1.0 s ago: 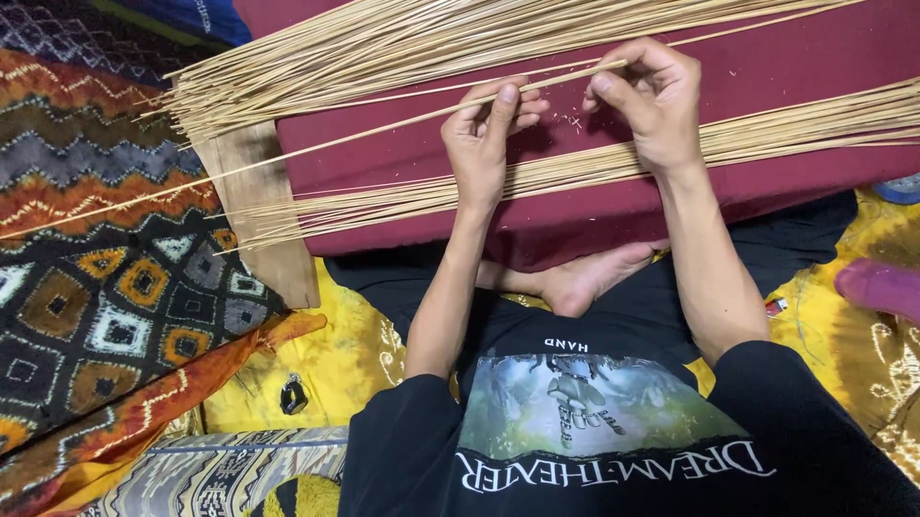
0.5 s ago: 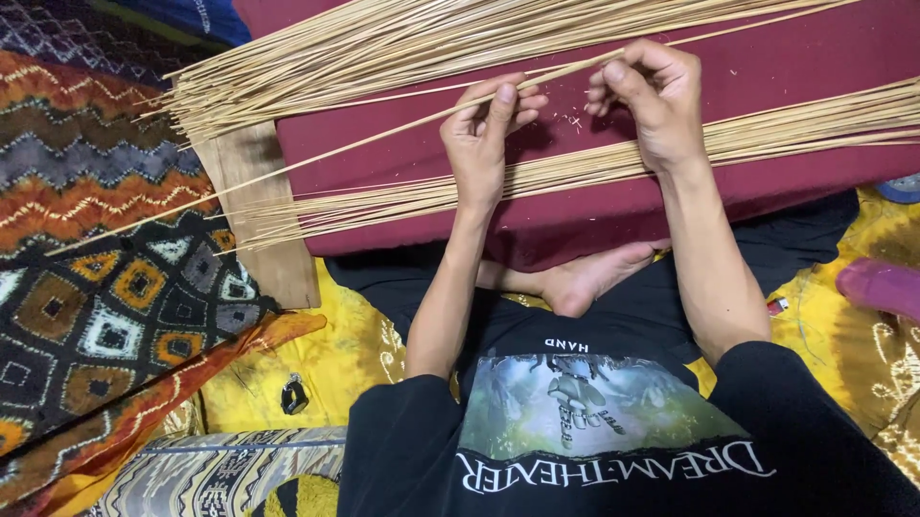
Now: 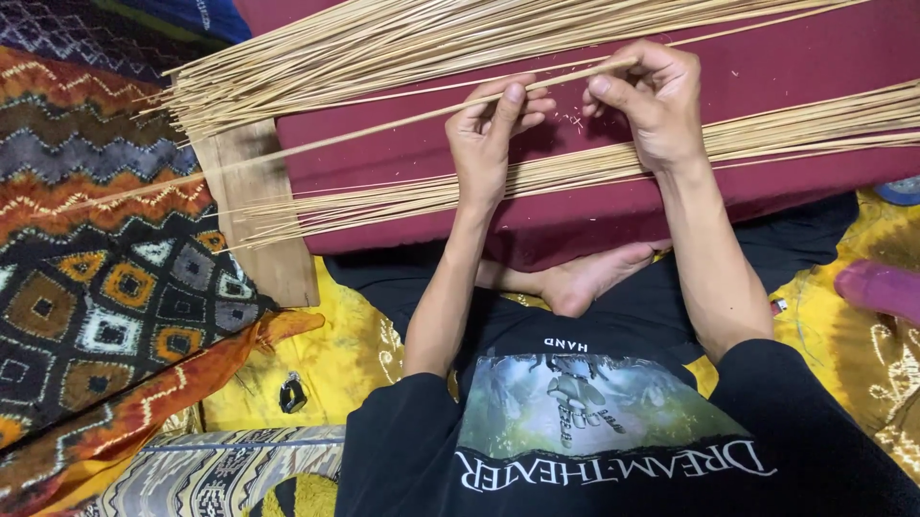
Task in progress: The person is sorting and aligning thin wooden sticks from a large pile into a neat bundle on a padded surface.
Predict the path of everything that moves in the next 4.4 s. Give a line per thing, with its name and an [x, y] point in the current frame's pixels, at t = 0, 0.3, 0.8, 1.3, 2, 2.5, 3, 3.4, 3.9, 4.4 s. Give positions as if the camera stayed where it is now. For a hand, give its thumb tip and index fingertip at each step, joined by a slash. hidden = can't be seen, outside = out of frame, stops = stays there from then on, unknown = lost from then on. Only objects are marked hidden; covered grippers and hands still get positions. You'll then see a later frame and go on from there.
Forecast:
long thin wooden stick: [342, 138] [352, 141] [336, 143] [345, 137] [358, 139] [415, 120] [434, 112] [451, 104] [460, 102] [461, 98]
right hand: [591, 87]/[595, 72] [604, 76]/[605, 67] [612, 65]/[605, 61] [607, 67]/[607, 65] [600, 86]/[606, 61] [648, 47]/[646, 39] [628, 60]/[628, 49] [647, 53]/[652, 38] [638, 58]/[638, 46] [651, 48]/[657, 36]

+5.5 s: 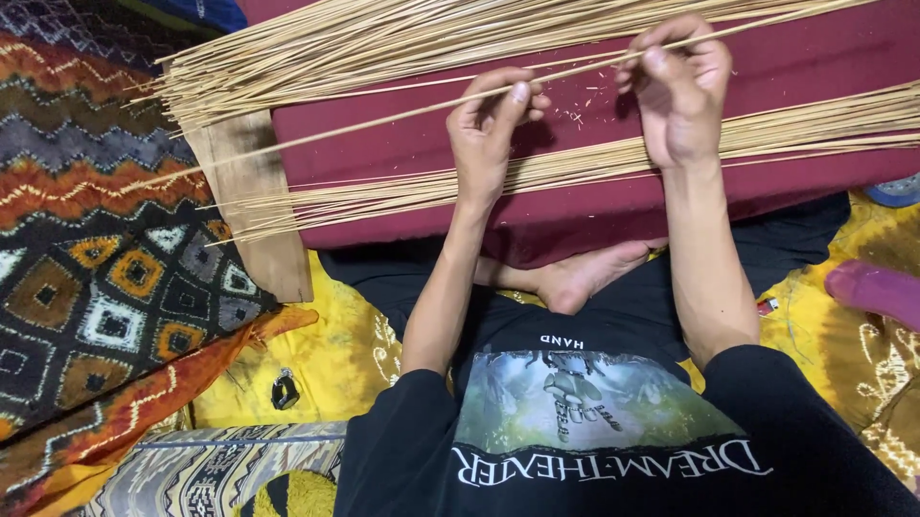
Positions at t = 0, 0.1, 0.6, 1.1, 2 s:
long thin wooden stick: [492, 92] [503, 95] [522, 85] [534, 86] [556, 103]
left hand: [526, 95]/[527, 73] [528, 96]/[528, 75] [519, 94]/[521, 71] [520, 93]/[526, 74] [513, 106]/[526, 101]
right hand: [644, 56]/[651, 42] [634, 64]/[641, 47] [632, 72]/[641, 53] [636, 67]/[641, 50] [650, 79]/[653, 71]

